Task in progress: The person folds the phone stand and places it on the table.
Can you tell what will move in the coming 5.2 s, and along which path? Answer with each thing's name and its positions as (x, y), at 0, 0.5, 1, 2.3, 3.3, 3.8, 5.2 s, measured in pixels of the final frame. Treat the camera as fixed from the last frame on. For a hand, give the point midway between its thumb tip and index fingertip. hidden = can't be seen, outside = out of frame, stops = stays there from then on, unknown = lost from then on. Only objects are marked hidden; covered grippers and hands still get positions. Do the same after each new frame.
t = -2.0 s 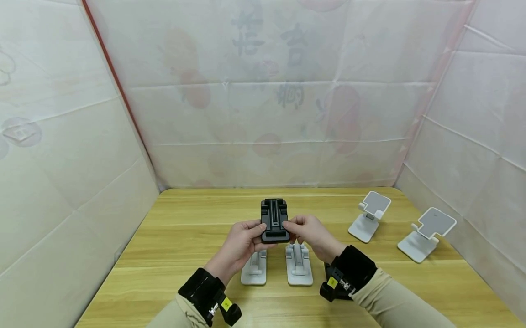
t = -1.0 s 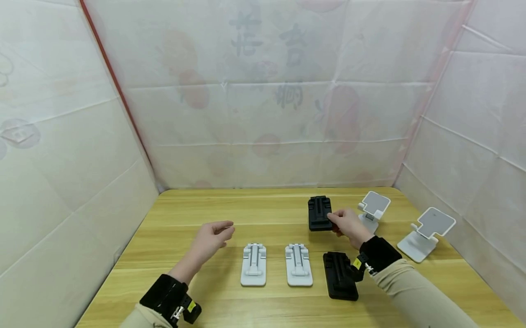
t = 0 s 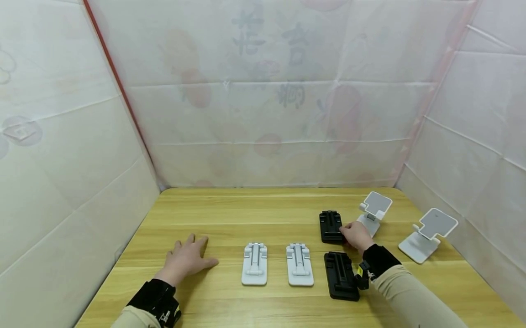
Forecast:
right hand: (340, 233) (343, 234) (341, 223) (374, 217) (379, 211) (377, 214) unknown

